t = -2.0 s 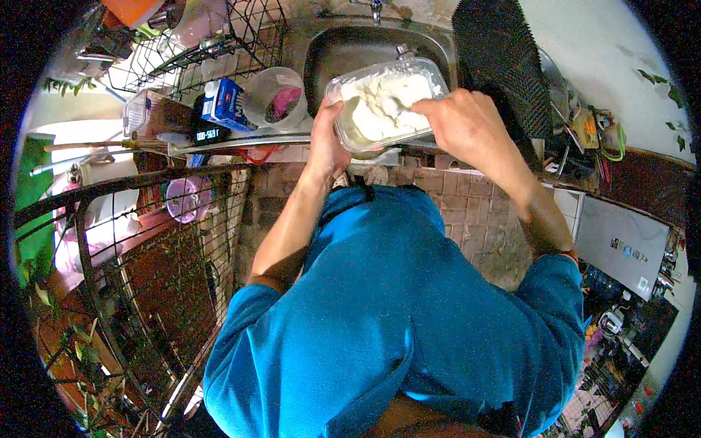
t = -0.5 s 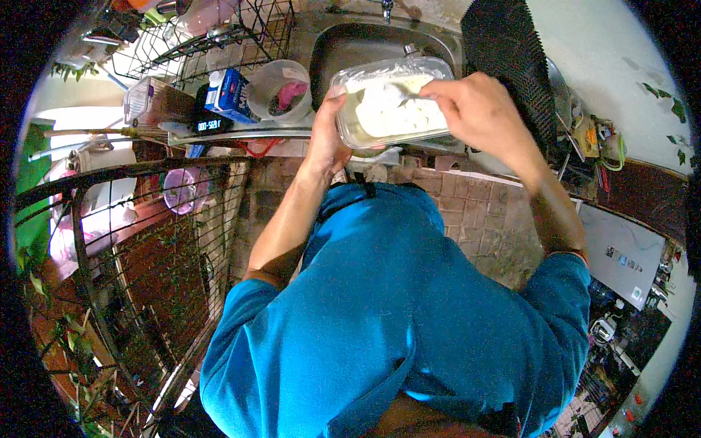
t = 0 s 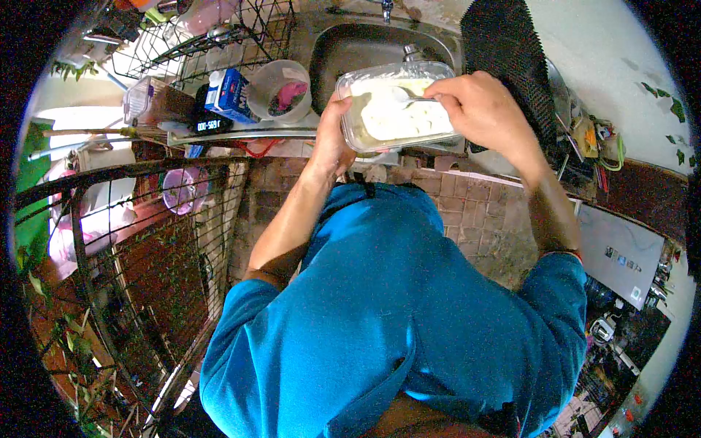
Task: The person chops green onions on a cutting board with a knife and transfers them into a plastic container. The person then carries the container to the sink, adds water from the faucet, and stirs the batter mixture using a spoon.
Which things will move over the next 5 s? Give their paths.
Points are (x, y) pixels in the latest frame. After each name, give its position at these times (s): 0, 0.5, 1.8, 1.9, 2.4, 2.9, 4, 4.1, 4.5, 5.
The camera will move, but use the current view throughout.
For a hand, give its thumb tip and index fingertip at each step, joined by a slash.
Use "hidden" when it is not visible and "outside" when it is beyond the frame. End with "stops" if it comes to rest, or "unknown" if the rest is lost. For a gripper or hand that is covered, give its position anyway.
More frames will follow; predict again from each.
metal spoon: (418, 99) (409, 107) (447, 106) (438, 100) (422, 102) (421, 103) (440, 110) (449, 94) (438, 106) (410, 92)
left hand: (350, 100)/(366, 87) (351, 99)/(370, 88) (347, 99)/(368, 92) (346, 97)/(370, 91) (345, 95)/(360, 83) (338, 90)/(359, 80) (344, 100)/(360, 90) (340, 96)/(358, 85) (341, 98)/(356, 86) (335, 89)/(361, 81)
right hand: (443, 98)/(432, 97) (436, 107)/(424, 104) (468, 105)/(460, 103) (461, 98)/(451, 95) (449, 106)/(437, 102) (450, 108)/(441, 107) (461, 110)/(451, 109) (467, 97)/(455, 92) (465, 107)/(458, 105) (438, 96)/(428, 91)

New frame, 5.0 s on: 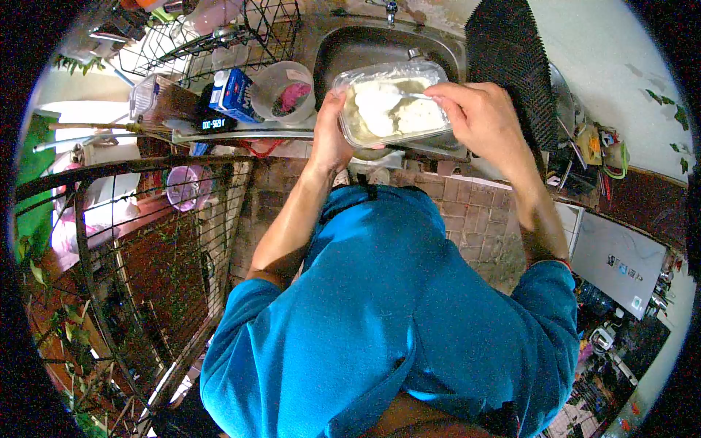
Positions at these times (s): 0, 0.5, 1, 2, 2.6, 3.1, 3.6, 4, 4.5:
metal spoon: (411, 95) (409, 115) (444, 92) (437, 98) (431, 103) (404, 98) (409, 102) (414, 100) (403, 106)
right hand: (439, 99)/(429, 94) (440, 117)/(430, 113) (461, 91)/(451, 82) (452, 96)/(448, 95) (445, 101)/(443, 103) (431, 94)/(420, 92) (432, 99)/(421, 98) (434, 100)/(427, 99) (426, 100)/(417, 100)

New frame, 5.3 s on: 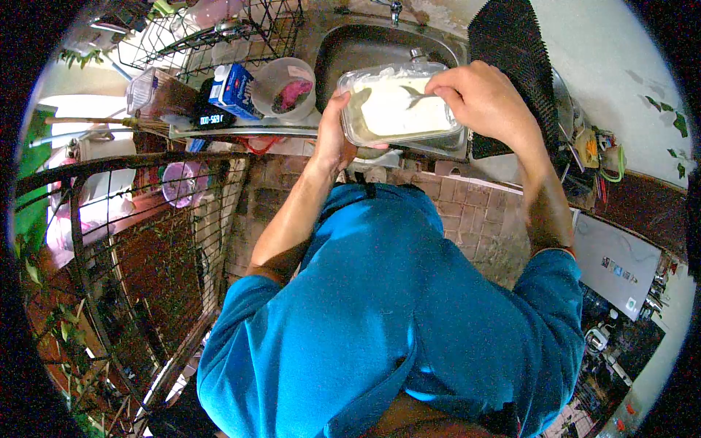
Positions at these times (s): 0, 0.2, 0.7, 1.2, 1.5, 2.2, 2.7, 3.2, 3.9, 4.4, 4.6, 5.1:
clear plastic container of batter: (400, 103) (396, 101) (396, 102) (395, 100) (393, 96) (389, 96) (388, 95) (391, 94) (390, 94) (395, 90) (394, 91) (397, 97)
metal spoon: (422, 96) (404, 114) (406, 112) (420, 99) (431, 103) (427, 107) (413, 102) (442, 81) (405, 107) (434, 73) (417, 92) (428, 92)
left hand: (347, 93)/(366, 85) (344, 90)/(366, 81) (343, 89)/(365, 82) (341, 90)/(364, 80) (340, 91)/(362, 79) (335, 94)/(356, 82) (340, 100)/(350, 83) (342, 97)/(348, 83) (343, 93)/(353, 84) (339, 87)/(354, 75) (342, 88)/(357, 76) (349, 92)/(362, 79)
right hand: (442, 89)/(432, 91) (426, 105)/(418, 106) (426, 105)/(419, 103) (444, 95)/(437, 93) (460, 110)/(459, 107) (451, 113)/(439, 109) (444, 101)/(437, 99) (467, 84)/(459, 77) (430, 106)/(422, 104) (466, 91)/(445, 71) (451, 108)/(425, 88) (456, 102)/(444, 93)

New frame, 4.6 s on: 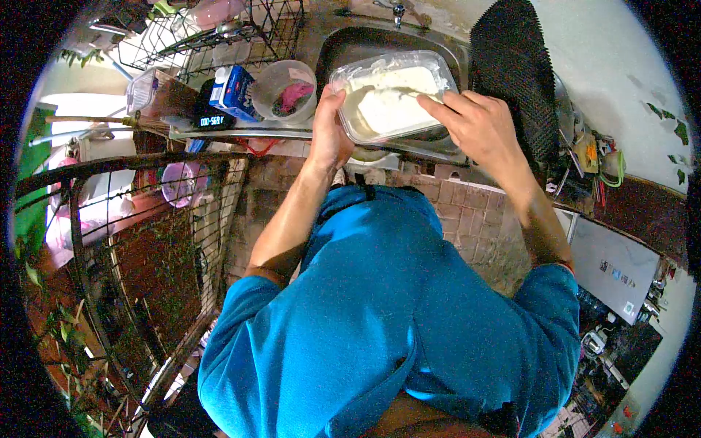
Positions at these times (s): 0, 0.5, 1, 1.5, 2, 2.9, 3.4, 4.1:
clear plastic container of batter: (393, 95) (396, 101) (394, 95) (385, 79) (371, 74) (374, 76) (367, 71) (362, 70)
metal spoon: (416, 96) (427, 97) (435, 95) (422, 103) (443, 109) (453, 88) (458, 100) (465, 111)
left hand: (342, 92)/(356, 80) (349, 96)/(361, 83) (341, 92)/(357, 79) (327, 81)/(355, 69) (315, 79)/(342, 66) (310, 80)/(341, 70) (302, 75)/(335, 67) (295, 74)/(327, 66)
right hand: (450, 113)/(425, 93) (456, 107)/(443, 98) (456, 110)/(447, 98) (453, 135)/(440, 114) (471, 144)/(461, 122) (478, 120)/(469, 98) (469, 125)/(465, 107) (474, 139)/(471, 122)

